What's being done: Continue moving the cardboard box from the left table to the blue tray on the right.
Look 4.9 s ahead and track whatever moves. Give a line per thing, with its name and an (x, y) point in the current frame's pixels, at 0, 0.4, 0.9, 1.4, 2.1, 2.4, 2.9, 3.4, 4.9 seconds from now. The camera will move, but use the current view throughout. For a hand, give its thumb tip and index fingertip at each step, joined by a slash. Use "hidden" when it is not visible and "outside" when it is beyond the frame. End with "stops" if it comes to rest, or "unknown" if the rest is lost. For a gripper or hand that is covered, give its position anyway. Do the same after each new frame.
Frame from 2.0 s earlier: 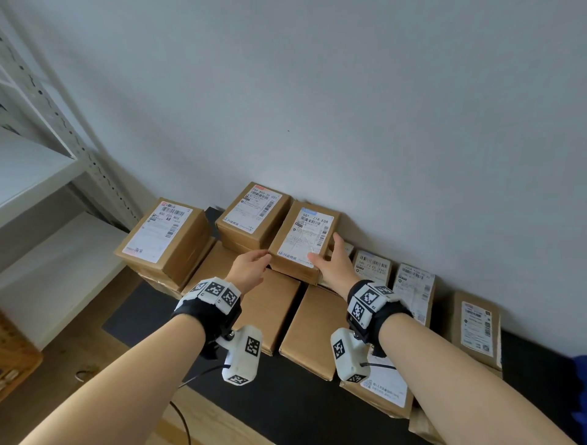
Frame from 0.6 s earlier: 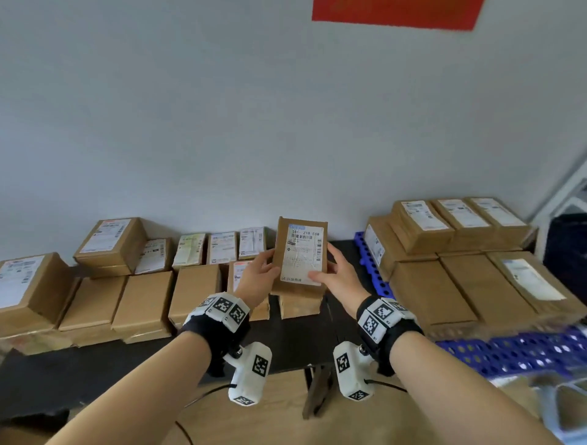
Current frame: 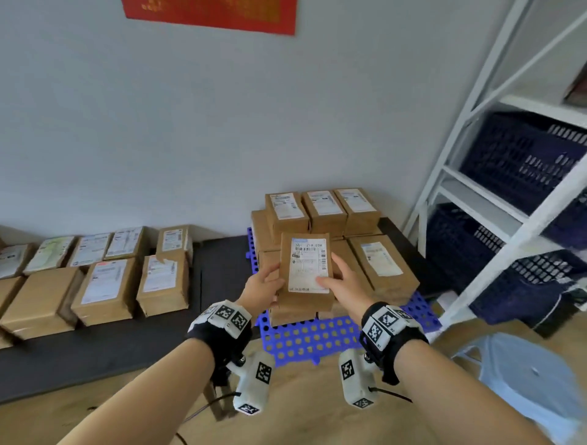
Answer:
cardboard box with blue-marked white label: (306, 268) (366, 257) (379, 246) stops
left hand: (282, 279)/(281, 262) (347, 262)/(346, 254) (369, 252)/(361, 241) (372, 250)/(360, 240) (360, 240)/(349, 235) (332, 241)/(324, 239) (172, 311)/(169, 307) outside outside
right hand: (318, 279)/(328, 252) (379, 265)/(383, 245) (392, 251)/(392, 233) (390, 247)/(387, 231) (397, 233)/(391, 221) (376, 230)/(370, 216) (252, 287)/(252, 267) (99, 326)/(109, 305) outside

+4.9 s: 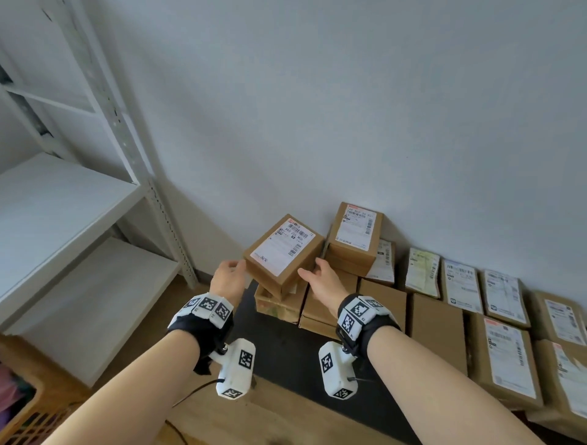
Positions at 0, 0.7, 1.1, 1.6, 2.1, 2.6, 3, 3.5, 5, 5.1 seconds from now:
cardboard box with wide-barcode label: (283, 252) (286, 251) (321, 270) (470, 384) outside outside outside outside outside outside
left hand: (244, 259)/(240, 260) (262, 259)/(258, 251) (296, 273)/(288, 271) (445, 393)/(427, 366) outside outside outside outside outside outside
right hand: (296, 268)/(314, 256) (292, 272)/(305, 254) (331, 293)/(339, 268) (486, 420)/(489, 373) outside outside outside outside outside outside

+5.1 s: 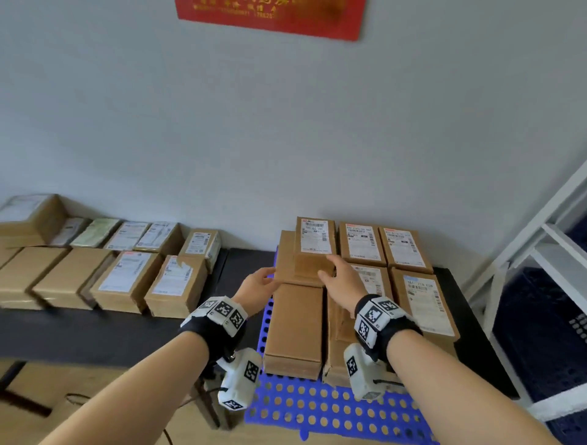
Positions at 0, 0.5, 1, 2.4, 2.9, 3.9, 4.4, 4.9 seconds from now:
cardboard box with red-marked white label: (30, 217) (30, 217) (30, 217) (30, 217) (58, 222) (194, 312) (258, 306) (281, 296)
left hand: (280, 279)/(276, 269) (91, 270)/(97, 263) outside outside (8, 218)/(27, 211) (143, 314)/(165, 291) (224, 306)/(234, 288) (253, 299)/(256, 284)
right hand: (320, 271)/(326, 253) (152, 263)/(163, 254) (53, 245)/(71, 237) (14, 221)/(41, 210) (37, 229)/(65, 216) (176, 340)/(208, 314) (253, 322)/(274, 301) (281, 308)/(299, 287)

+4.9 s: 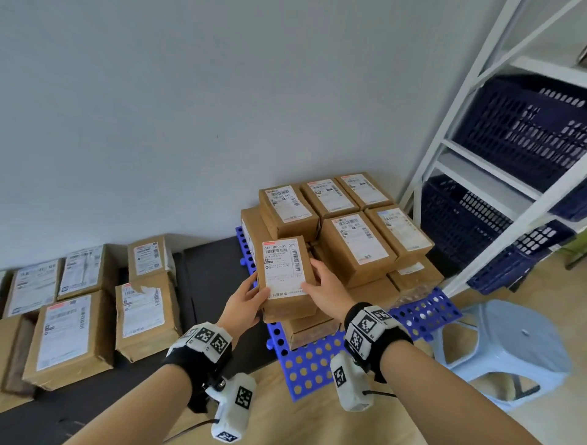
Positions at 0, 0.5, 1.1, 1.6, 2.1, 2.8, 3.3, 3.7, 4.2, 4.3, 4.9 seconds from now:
cardboard box with red-marked white label: (285, 274) (292, 275) (311, 265) (313, 261) stops
cardboard box with torn label: (146, 314) (146, 314) (146, 314) (146, 314) (146, 314) (146, 314) (146, 314) (145, 310) (146, 313) (144, 312) (162, 243)
left hand: (268, 288)/(258, 273) (281, 290)/(267, 277) (303, 281)/(286, 269) (307, 276)/(290, 265) (291, 278)/(270, 269) (131, 351)/(116, 341) (113, 355)/(107, 346) (115, 342)/(112, 334) (116, 350)/(115, 337) (114, 350)/(113, 336) (126, 275)/(126, 264)
right hand: (301, 283)/(305, 257) (307, 275)/(298, 249) (329, 270)/(324, 240) (333, 267)/(326, 242) (317, 263)/(312, 239) (194, 309)/(199, 284) (158, 329)/(176, 303) (154, 329)/(174, 297) (158, 335)/(170, 301) (157, 334)/(169, 300) (172, 264)/(183, 232)

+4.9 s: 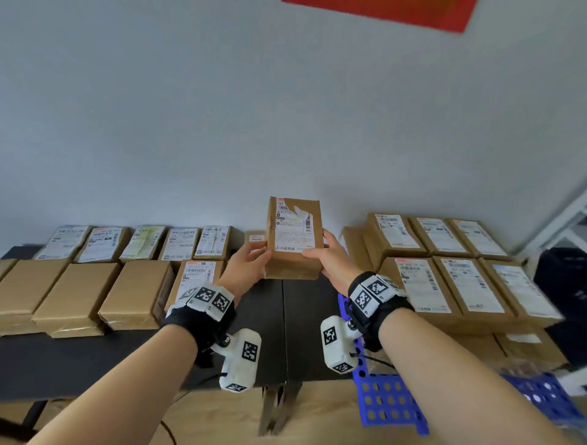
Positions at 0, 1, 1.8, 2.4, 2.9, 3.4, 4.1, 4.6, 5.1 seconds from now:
cardboard box with torn label: (294, 234) (411, 208) (414, 214) stops
cardboard box with large white label: (194, 284) (194, 284) (194, 284) (194, 284) (194, 284) (194, 284) (199, 293) (226, 263) (349, 235)
left hand: (271, 250)/(269, 243) (402, 212)/(392, 209) (391, 207)/(380, 205) (284, 216)/(282, 210) (178, 280)/(179, 274) (165, 307)/(160, 301) (185, 309)/(173, 304) (209, 283)/(198, 268) (337, 255)/(317, 236)
right hand: (301, 253)/(310, 230) (426, 217)/(425, 202) (439, 202)/(441, 189) (326, 210)/(329, 196) (239, 268)/(247, 250) (211, 296)/(225, 278) (210, 312)/(221, 288) (241, 287)/(244, 261) (368, 265)/(365, 229)

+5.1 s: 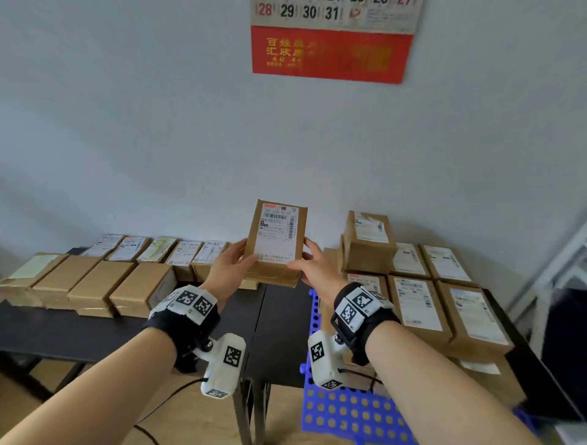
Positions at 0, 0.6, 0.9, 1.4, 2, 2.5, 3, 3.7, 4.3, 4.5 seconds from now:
cardboard box with large white label: (276, 239) (410, 231) (430, 225) (421, 239) (408, 245) (404, 246) (404, 245) (406, 235) (406, 235) hidden
left hand: (259, 253)/(253, 239) (405, 248)/(399, 231) (427, 234)/(420, 221) (417, 240)/(409, 236) (416, 242)/(412, 232) (400, 245)/(400, 230) (399, 247)/(401, 234) (320, 269)/(315, 262) (128, 319)/(136, 311) (97, 316)/(107, 310)
right hand: (287, 264)/(297, 238) (437, 247)/(433, 230) (458, 239)/(457, 221) (452, 246)/(447, 231) (438, 246)/(434, 239) (434, 245)/(431, 241) (441, 243)/(435, 237) (369, 241)/(366, 226) (210, 288)/(222, 276) (180, 292)/(193, 279)

